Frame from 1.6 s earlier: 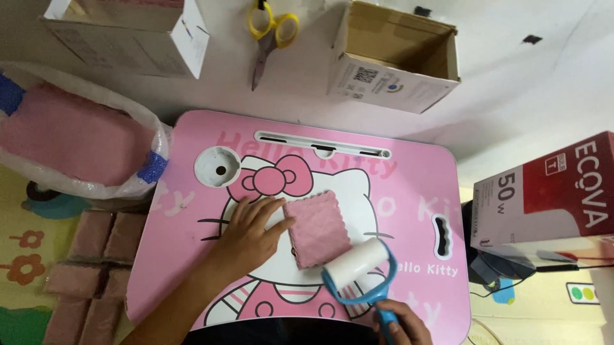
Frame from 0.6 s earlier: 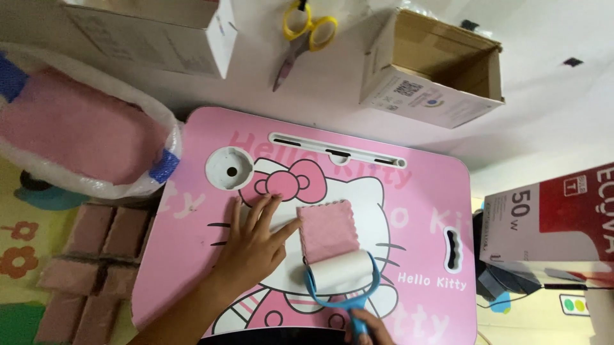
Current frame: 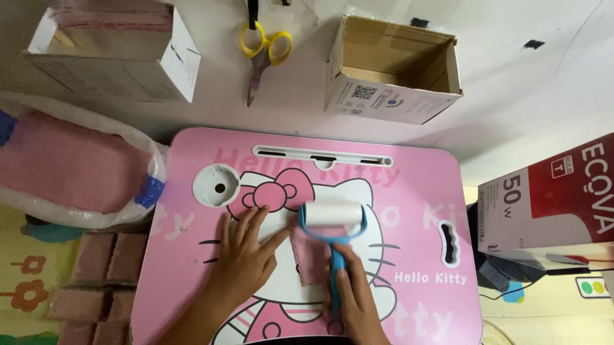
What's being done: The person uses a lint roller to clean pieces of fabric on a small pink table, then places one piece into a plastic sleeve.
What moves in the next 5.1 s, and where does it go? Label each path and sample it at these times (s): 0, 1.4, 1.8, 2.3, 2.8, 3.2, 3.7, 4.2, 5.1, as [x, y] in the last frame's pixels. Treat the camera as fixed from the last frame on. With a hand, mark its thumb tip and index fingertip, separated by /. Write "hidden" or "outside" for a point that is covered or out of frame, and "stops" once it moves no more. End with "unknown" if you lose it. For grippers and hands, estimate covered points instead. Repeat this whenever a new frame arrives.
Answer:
blue-handled lint roller: [333, 218] [311, 230] [322, 249] [339, 263] [338, 233] [349, 268] [313, 236] [332, 264] [331, 251]
left hand: [268, 249]/[289, 228] [263, 246]/[280, 218] [263, 249]/[288, 227] stops
right hand: [340, 271]/[332, 247] [339, 268]/[323, 258] [351, 291]/[334, 282] [351, 326]/[343, 298] [354, 285]/[343, 264] [389, 305]/[370, 295] [365, 257]/[343, 255] [396, 267]/[368, 276] [371, 288]/[353, 277]

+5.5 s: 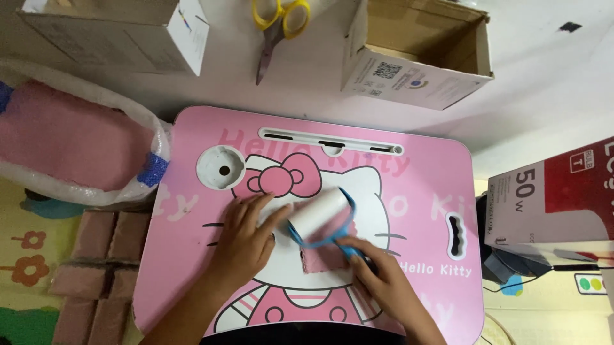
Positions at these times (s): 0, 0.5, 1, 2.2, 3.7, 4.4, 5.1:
blue-handled lint roller: [320, 217] [348, 252] [345, 219] outside [502, 52] stops
pink scalloped fabric piece: [325, 234] [325, 234] [325, 234] [325, 234] [328, 233] [335, 231] [336, 241]
left hand: [265, 229]/[289, 208] [273, 233]/[298, 217] [271, 235]/[297, 219] [271, 228]/[296, 214] [307, 214]/[300, 199] [319, 207]/[323, 199] [313, 229]/[323, 222]
right hand: [351, 256]/[336, 244] [360, 312]/[351, 284] [358, 274]/[347, 247] [575, 76]/[548, 38] [352, 236]/[338, 221] [358, 206]/[357, 198] [363, 232]/[363, 225]

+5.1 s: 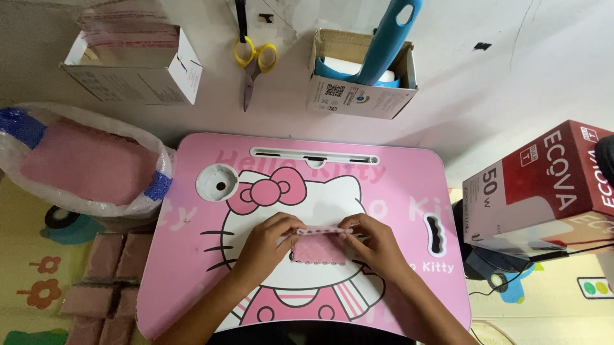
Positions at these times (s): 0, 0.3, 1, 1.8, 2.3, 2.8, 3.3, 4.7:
blue-handled lint roller: [366, 74] [366, 74] [366, 74] [366, 74] [366, 74] [366, 74] [324, 49] [329, 245]
left hand: [297, 235]/[305, 228] [295, 248]/[302, 244] [295, 255]/[300, 253] [282, 243]/[294, 231] [285, 243]/[297, 225] stops
right hand: [342, 236]/[342, 229] [342, 252]/[340, 247] [344, 261]/[340, 257] [336, 293]/[318, 278] [315, 291]/[301, 273] [367, 87]/[332, 84] [399, 19]/[388, 71] [351, 290]/[344, 270]

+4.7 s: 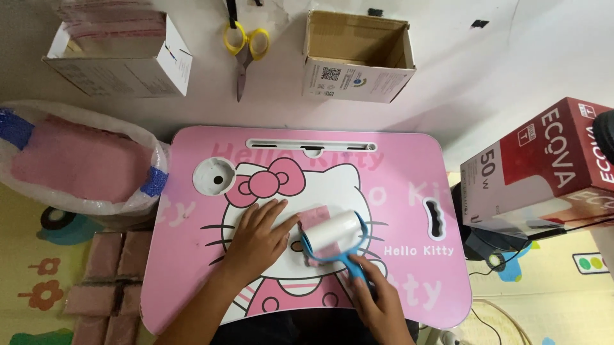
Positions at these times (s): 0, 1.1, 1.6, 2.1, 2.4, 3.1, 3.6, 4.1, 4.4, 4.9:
blue-handled lint roller: [333, 234] [313, 236] [327, 241] [336, 245] [319, 238] [322, 241] [315, 239] [344, 267] [333, 221] [344, 264]
right hand: [356, 277]/[348, 258] [357, 245]/[337, 238] [370, 250]/[351, 242] [378, 255]/[359, 246] [362, 249]/[343, 241] [359, 261]/[343, 246] [351, 262]/[337, 246] [366, 319]/[362, 291] [343, 266]/[343, 242] [361, 310]/[357, 287]

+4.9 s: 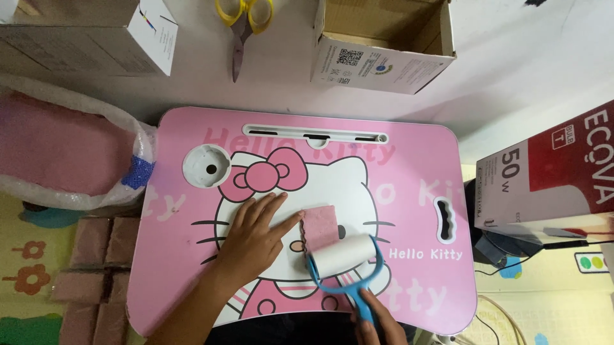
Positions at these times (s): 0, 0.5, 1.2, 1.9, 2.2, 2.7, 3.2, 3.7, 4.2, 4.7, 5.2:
blue-handled lint roller: [344, 260] [323, 227] [334, 245] [335, 236] [314, 231] [358, 258] [392, 245] [390, 245] [397, 242] [375, 250] [318, 226]
pink scalloped fabric piece: [320, 233] [320, 233] [320, 233] [320, 233] [320, 233] [320, 233] [354, 244] [355, 264] [366, 236] [318, 237] [282, 232]
left hand: [274, 231]/[300, 213] [276, 233]/[303, 211] [275, 233]/[301, 214] [272, 231]/[301, 213] [275, 234]/[296, 215] [272, 231]/[302, 212] [311, 250]/[341, 228] [319, 232]/[327, 229] [324, 223]/[321, 223] [284, 229]/[301, 224] [267, 222]/[290, 211]
right hand: [363, 317]/[359, 289] [351, 279]/[342, 253] [378, 282]/[362, 261] [390, 253]/[365, 244] [368, 250]/[341, 238] [398, 304]/[387, 281] [414, 300]/[412, 277] [414, 301]/[411, 278] [418, 299]/[417, 274] [404, 305]/[399, 282] [349, 272]/[339, 251]

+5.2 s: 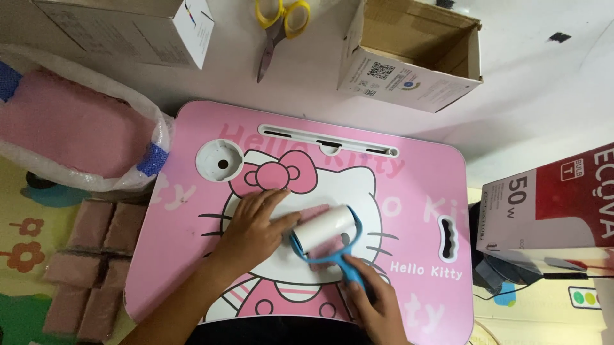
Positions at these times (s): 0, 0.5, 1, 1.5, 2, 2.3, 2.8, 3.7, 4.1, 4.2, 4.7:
blue-handled lint roller: [324, 231] [340, 260] [321, 218] [344, 264] [307, 218] [330, 226] [318, 222] [345, 266] [333, 222] [333, 222] [336, 271]
left hand: [275, 222]/[298, 213] [270, 222]/[300, 213] [269, 219]/[292, 199] [270, 221]/[297, 212] [272, 215]/[291, 209] [277, 218]/[297, 213] stops
right hand: [351, 280]/[342, 259] [364, 313]/[360, 289] [344, 271]/[339, 245] [380, 312]/[371, 288] [359, 243]/[338, 228] [382, 253]/[361, 236] [371, 249]/[350, 233] [366, 323]/[363, 296] [350, 277]/[347, 250] [350, 277]/[347, 250] [357, 317]/[356, 310]

